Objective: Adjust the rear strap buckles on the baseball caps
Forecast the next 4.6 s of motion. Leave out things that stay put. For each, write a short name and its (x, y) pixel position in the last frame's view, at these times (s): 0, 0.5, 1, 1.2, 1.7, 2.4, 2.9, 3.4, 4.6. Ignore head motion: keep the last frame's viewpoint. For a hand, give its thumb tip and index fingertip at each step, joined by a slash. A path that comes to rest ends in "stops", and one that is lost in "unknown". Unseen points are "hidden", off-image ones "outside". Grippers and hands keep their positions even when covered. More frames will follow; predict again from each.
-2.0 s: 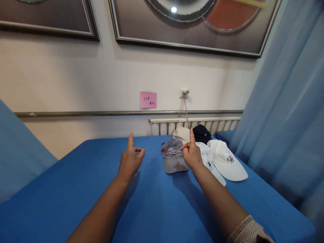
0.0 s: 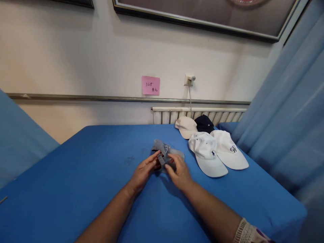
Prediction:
left hand: (157, 160)/(160, 152) (163, 167)/(164, 161) (161, 167)/(165, 165) (162, 169)/(166, 168) (162, 169)/(165, 166) (160, 166)/(163, 164) (162, 170)/(164, 169) (161, 170)/(161, 170) (162, 171)/(164, 169)
right hand: (170, 165)/(168, 154) (164, 170)/(163, 161) (165, 169)/(163, 165) (166, 169)/(164, 166) (165, 169)/(165, 166) (165, 169)/(164, 166) stops

